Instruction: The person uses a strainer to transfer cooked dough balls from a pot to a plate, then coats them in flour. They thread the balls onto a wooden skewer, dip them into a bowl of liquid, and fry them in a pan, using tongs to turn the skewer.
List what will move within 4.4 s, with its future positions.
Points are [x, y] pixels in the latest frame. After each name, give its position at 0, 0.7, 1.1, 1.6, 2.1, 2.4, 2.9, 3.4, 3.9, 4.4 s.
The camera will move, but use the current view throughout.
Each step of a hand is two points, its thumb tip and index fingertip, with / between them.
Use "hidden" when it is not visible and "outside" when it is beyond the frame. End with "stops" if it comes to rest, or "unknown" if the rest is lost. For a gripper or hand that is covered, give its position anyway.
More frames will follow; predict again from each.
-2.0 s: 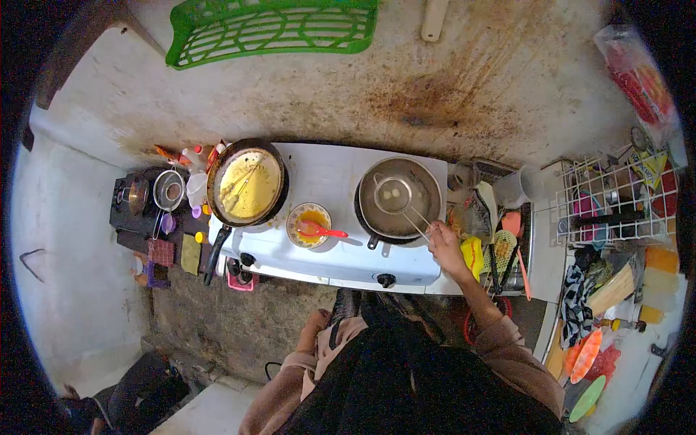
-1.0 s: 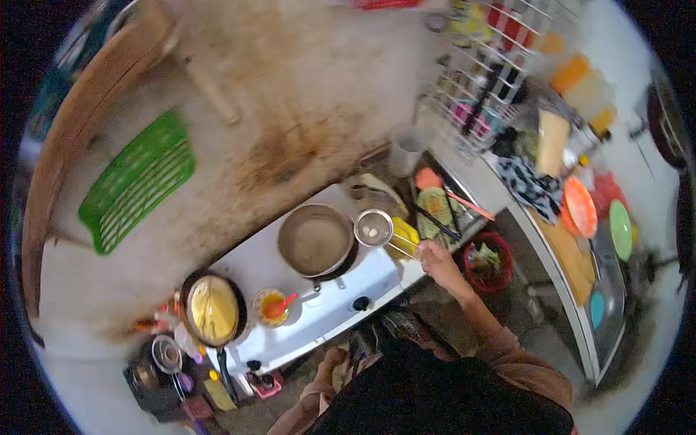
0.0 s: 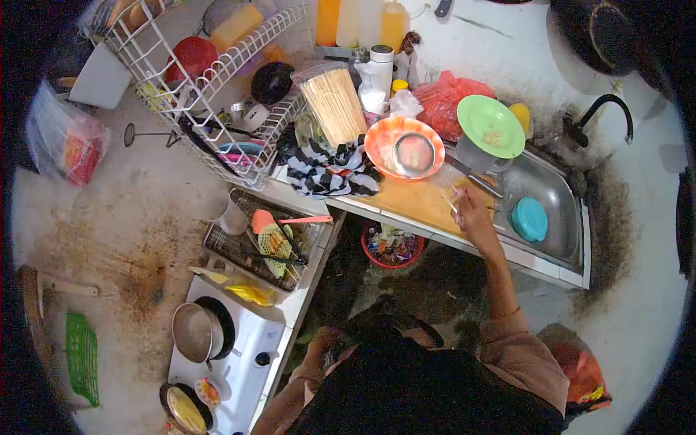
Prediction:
small metal mesh strainer: [415, 154] [411, 141] [438, 142] [512, 210] [560, 274] [580, 278] [578, 254] [569, 228] [571, 233] [573, 234]
left hand: [338, 336]/[336, 337] [345, 336]/[338, 342] [396, 259]/[393, 266] [478, 227]/[477, 230] [532, 277]/[533, 274] [572, 275]/[570, 274] [567, 241]/[569, 259] [552, 233]/[551, 239] [555, 236]/[553, 242] [556, 237]/[557, 235]
right hand: [458, 194]/[452, 199] [448, 176]/[447, 171] [470, 186]/[465, 192] [522, 254]/[508, 258] [546, 309]/[538, 308] [571, 311]/[565, 313] [577, 291]/[568, 294] [573, 264]/[565, 268] [574, 269]/[565, 273] [576, 269]/[568, 274]

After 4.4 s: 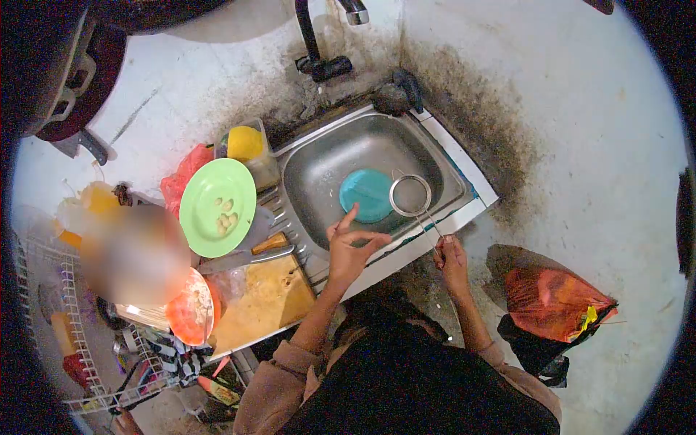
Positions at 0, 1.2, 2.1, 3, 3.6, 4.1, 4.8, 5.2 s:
small metal mesh strainer: [411, 197] [361, 199] [238, 279] [301, 236] [272, 267] [211, 288] [177, 288] [183, 294]
metal spoon: [204, 323] [204, 323] [204, 323] [204, 323] [204, 323] [200, 316] [165, 328] [154, 308]
left hand: [381, 239]/[382, 233] [323, 249]/[333, 251] [234, 323]/[255, 333] [264, 266]/[279, 275] [234, 307]/[238, 304] [204, 330]/[203, 337] [157, 336]/[158, 340] [152, 326]/[152, 332]
right hand: [447, 236]/[440, 249] [406, 233]/[402, 248] [295, 278]/[299, 289] [362, 251]/[359, 268] [327, 265]/[331, 278] [248, 300]/[256, 307] [199, 287]/[203, 283] [198, 296]/[205, 293]

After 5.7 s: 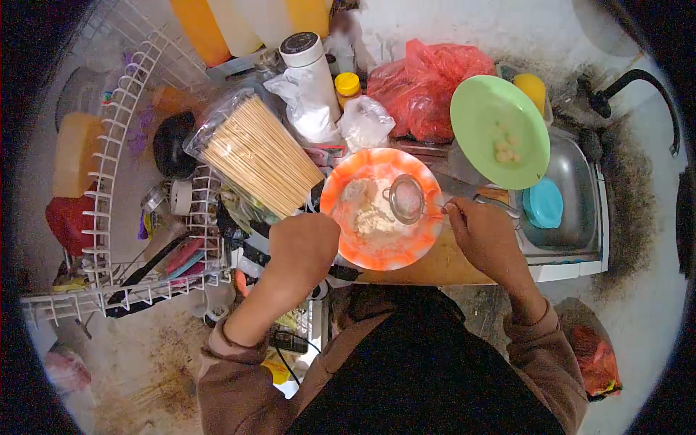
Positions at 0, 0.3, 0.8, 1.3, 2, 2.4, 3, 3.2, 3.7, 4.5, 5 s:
small metal mesh strainer: [407, 200] [402, 202] [401, 201] [408, 206] [407, 209] [409, 205] [401, 201] [397, 207] [430, 208] [539, 142] [539, 126]
metal spoon: [346, 203] [352, 207] [335, 201] [360, 201] [362, 211] [343, 199] [345, 215] [344, 215] [343, 221] [341, 230] [341, 230]
left hand: [317, 237]/[318, 241] [331, 235]/[322, 239] [319, 231]/[310, 240] [346, 223]/[327, 238] [356, 230]/[335, 242] [331, 224]/[316, 238] [336, 229]/[320, 240] [331, 230]/[318, 234] [392, 246]/[386, 237] [449, 234]/[451, 224] [446, 234]/[450, 223]
right hand: [450, 209]/[455, 213] [448, 210]/[451, 215] [454, 210]/[451, 214] [455, 208]/[459, 210] [454, 212]/[457, 217] [467, 214]/[464, 219] [470, 232]/[459, 235] [470, 236]/[461, 235] [500, 247]/[490, 245] [577, 209]/[563, 208] [568, 189]/[562, 183]

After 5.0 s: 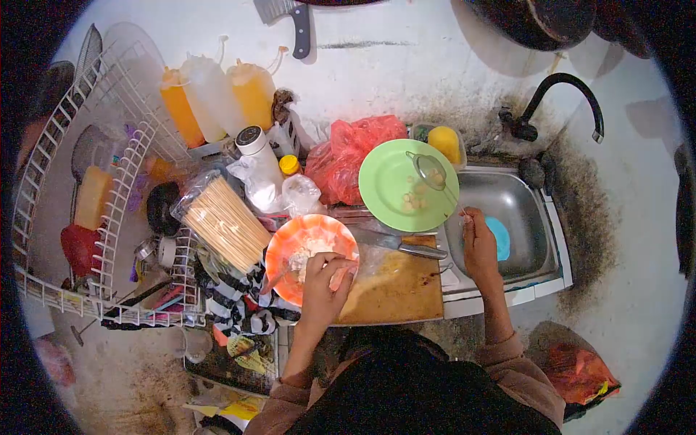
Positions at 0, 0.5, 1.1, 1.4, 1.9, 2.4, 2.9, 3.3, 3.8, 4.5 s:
small metal mesh strainer: [431, 172] [436, 169] [454, 156] [458, 170] [417, 203] [362, 206] [298, 244] [303, 242] [306, 242] [327, 226]
left hand: [350, 272]/[351, 263] [354, 268]/[354, 261] [356, 270]/[353, 265] [357, 255]/[353, 248] [400, 224]/[410, 200] [345, 241]/[348, 216] [292, 270]/[290, 255] [300, 270]/[297, 254] [309, 267]/[305, 259] [317, 272]/[312, 263]
right hand: [468, 218]/[465, 214] [470, 215]/[467, 211] [486, 209]/[478, 209] [486, 238]/[477, 233] [463, 258]/[453, 254] [423, 255]/[417, 250] [374, 271]/[366, 260] [377, 267]/[371, 260] [383, 265]/[376, 262] [393, 262]/[386, 260]

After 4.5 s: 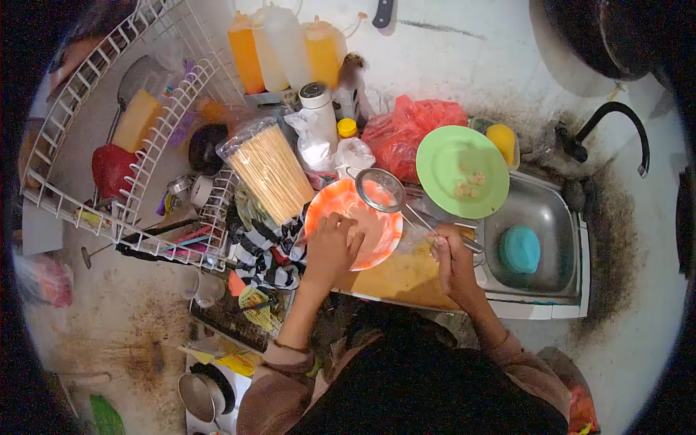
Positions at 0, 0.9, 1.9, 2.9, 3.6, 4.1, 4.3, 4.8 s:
small metal mesh strainer: [381, 190] [403, 205] outside [179, 395] [197, 413] [189, 401] [187, 393] [201, 411]
scoop of pale dough balls: hidden hidden hidden hidden hidden [209, 387] [202, 378] [225, 394]
left hand: [359, 235]/[355, 226] [332, 219]/[333, 216] outside outside [240, 434]/[245, 432] outside/[245, 434] outside/[248, 434] outside
right hand: [438, 240]/[431, 236] [452, 251]/[444, 250] [278, 428]/[281, 430] [175, 373]/[174, 372] [195, 388]/[196, 383] [182, 373]/[185, 371] [179, 369]/[179, 366] [195, 385]/[198, 380]

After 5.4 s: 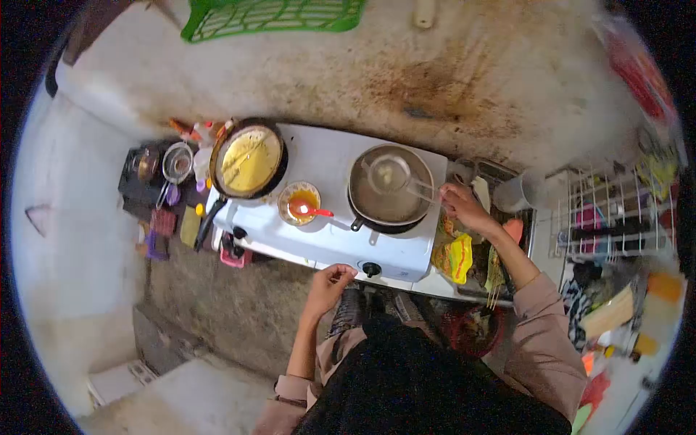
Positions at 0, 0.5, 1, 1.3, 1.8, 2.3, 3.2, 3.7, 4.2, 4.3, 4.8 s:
small metal mesh strainer: [389, 174] [404, 191] [512, 360] outside outside outside [534, 412] stops
scoop of pale dough balls: [386, 174] [395, 188] [498, 334] [545, 418] [561, 430] stops
left hand: [353, 272]/[354, 275] [368, 287]/[366, 284] [440, 329]/[431, 327] [497, 372]/[484, 372] [527, 412]/[520, 412] [528, 413]/[531, 410] outside/[556, 434] outside/[570, 431] [571, 431]/[574, 427] stops
right hand: [442, 192]/[440, 202] [440, 235]/[433, 240] [487, 400]/[478, 396] outside outside outside outside outside outside outside outside

